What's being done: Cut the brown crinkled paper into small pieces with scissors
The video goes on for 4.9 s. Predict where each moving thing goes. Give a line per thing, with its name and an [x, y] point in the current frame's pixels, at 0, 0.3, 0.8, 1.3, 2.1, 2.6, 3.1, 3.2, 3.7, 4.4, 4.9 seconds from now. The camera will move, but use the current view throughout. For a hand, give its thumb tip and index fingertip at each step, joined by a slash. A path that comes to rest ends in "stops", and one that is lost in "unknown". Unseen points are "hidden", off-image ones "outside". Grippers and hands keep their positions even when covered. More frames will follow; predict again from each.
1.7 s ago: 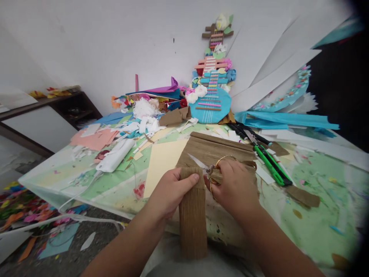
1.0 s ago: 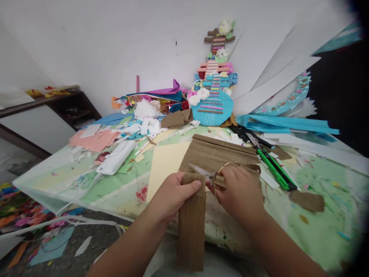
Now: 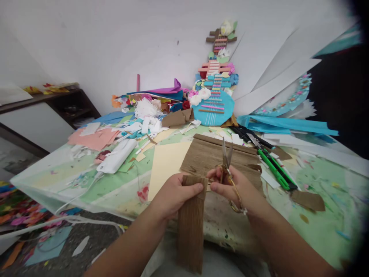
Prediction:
long brown crinkled paper strip: [191, 221] [169, 207] [167, 179] stops
small brown crinkled paper piece: hidden hidden [193, 167] [200, 176] [206, 169] [207, 171] [208, 171] [209, 170] [208, 173] [208, 174] [207, 171]
left hand: [206, 187]/[205, 185] [189, 177]/[187, 174] [202, 166]/[199, 169] [207, 169]/[200, 177] [209, 170]/[212, 174] [208, 172]/[214, 175] [210, 173]/[215, 178] [211, 173]/[216, 178] [210, 178]/[210, 189] [214, 179]/[210, 189] [216, 176]/[212, 183]
right hand: [209, 182]/[214, 179] [213, 174]/[220, 173] [214, 171]/[221, 172] [211, 181]/[204, 174] [210, 169]/[210, 172] [210, 170]/[211, 164] [210, 170]/[212, 169] [210, 170]/[213, 170] [210, 171]/[212, 174] [212, 172]/[214, 174] [213, 172]/[214, 169]

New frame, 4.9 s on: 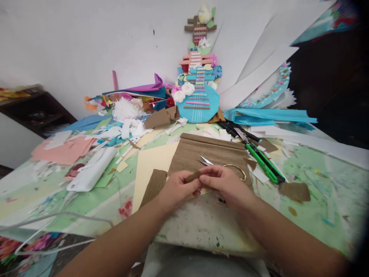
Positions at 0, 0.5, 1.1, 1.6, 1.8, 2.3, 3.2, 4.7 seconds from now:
gold-handled scissors: [219, 166] [219, 166] [219, 166] [219, 166] [217, 168] [219, 169] [202, 179] [210, 167]
small brown crinkled paper piece: [194, 176] [196, 174] [197, 177] [195, 186] [190, 183] [176, 178] [185, 178] [194, 181]
left hand: [203, 181]/[199, 189] [195, 171]/[198, 175] [198, 179]/[196, 181] [198, 179]/[196, 183] [191, 172]/[188, 177] [183, 167]/[180, 165] [185, 170]/[176, 162] [193, 176]/[185, 167]
right hand: [200, 178]/[201, 173] [204, 176]/[211, 171] [204, 172]/[202, 173] [201, 182]/[200, 187] [217, 172]/[218, 173] [222, 177]/[229, 178] [197, 196]/[208, 191] [198, 182]/[202, 177]

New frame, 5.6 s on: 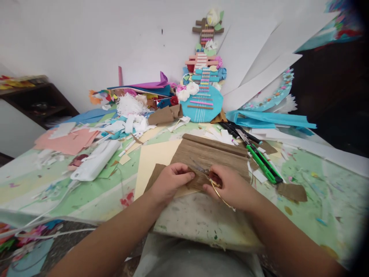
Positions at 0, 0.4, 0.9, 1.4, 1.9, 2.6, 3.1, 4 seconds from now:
gold-handled scissors: [209, 175] [204, 179] [204, 179] [205, 175] [212, 171] [218, 181] [213, 173] [211, 171]
small brown crinkled paper piece: [195, 180] [193, 182] [190, 182] [191, 180] [195, 179] [192, 184] [191, 174] [196, 178]
left hand: [195, 176]/[193, 175] [195, 178]/[194, 174] [193, 177]/[192, 174] [194, 176]/[190, 175] [196, 184]/[191, 186] [198, 178]/[194, 170] [191, 169]/[196, 179] [203, 182]/[199, 184]
right hand: [205, 187]/[214, 184] [200, 190]/[210, 188] [199, 189]/[212, 190] [197, 187]/[208, 182] [200, 184]/[203, 177] [203, 184]/[209, 178] [198, 178]/[203, 174] [199, 182]/[205, 179]

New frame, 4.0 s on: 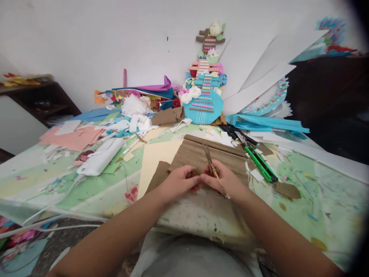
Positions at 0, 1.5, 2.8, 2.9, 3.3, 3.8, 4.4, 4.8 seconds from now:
gold-handled scissors: [212, 168] [205, 177] [204, 178] [205, 178] [206, 178] [206, 179] [208, 177] [212, 164]
left hand: [205, 177]/[201, 179] [195, 167]/[191, 168] [194, 170]/[190, 170] [194, 170]/[190, 170] [194, 171]/[190, 172] [196, 175]/[190, 173] [194, 172]/[187, 171] [197, 168]/[196, 172]
right hand: [201, 178]/[207, 175] [198, 188]/[208, 185] [199, 188]/[211, 188] [198, 188]/[210, 188] [199, 187]/[211, 188] [198, 191]/[211, 189] [201, 184]/[217, 187] [199, 175]/[205, 175]

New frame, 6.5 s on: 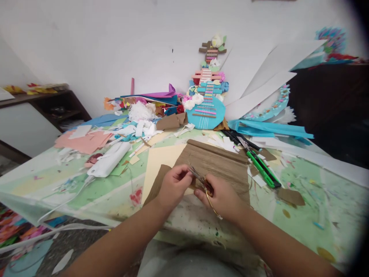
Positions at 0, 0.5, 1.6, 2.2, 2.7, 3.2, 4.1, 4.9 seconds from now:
gold-handled scissors: [205, 184] [205, 183] [220, 167] [219, 167] [214, 169] [216, 169] [204, 181] [203, 181]
small brown crinkled paper piece: [195, 182] [195, 181] [202, 178] [202, 182] [198, 178] [199, 180] [196, 180] [195, 182]
left hand: [193, 173]/[193, 175] [195, 173]/[194, 174] [202, 181]/[206, 181] [197, 178]/[202, 178] [200, 181]/[201, 182] [198, 175]/[198, 175] [195, 173]/[192, 169] [194, 178]/[192, 173]
right hand: [196, 192]/[206, 192] [196, 188]/[209, 194] [206, 178]/[213, 177] [205, 178]/[211, 178] [201, 182]/[206, 178] [205, 175]/[208, 179] [195, 189]/[205, 188] [196, 191]/[206, 186]

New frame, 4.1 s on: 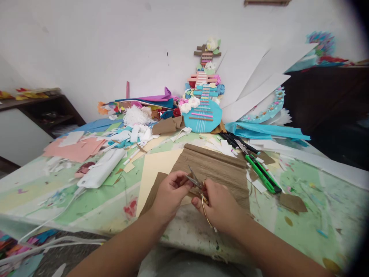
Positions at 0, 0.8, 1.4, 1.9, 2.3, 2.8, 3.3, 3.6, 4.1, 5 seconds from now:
gold-handled scissors: [202, 189] [201, 190] [202, 189] [202, 190] [203, 191] [202, 192] [204, 192] [210, 188] [213, 179] [200, 191]
small brown crinkled paper piece: [194, 189] [193, 191] [193, 189] [191, 190] [190, 189] [189, 192] [187, 192] [180, 185] [191, 189] [184, 178]
left hand: [192, 183]/[189, 177] [191, 187]/[189, 182] [191, 186]/[180, 183] [188, 182]/[191, 177] [188, 181]/[193, 182] [188, 183]/[193, 186] [187, 184]/[189, 189] [184, 180]/[188, 182] [188, 197]/[196, 174] [187, 178]/[187, 176]
right hand: [193, 199]/[203, 197] [194, 201]/[204, 195] [195, 202]/[206, 199] [196, 200]/[208, 199] [196, 203]/[208, 199] [196, 203]/[208, 201] [196, 204]/[210, 201] [199, 194]/[212, 199] [198, 192]/[203, 189] [191, 207]/[201, 195]

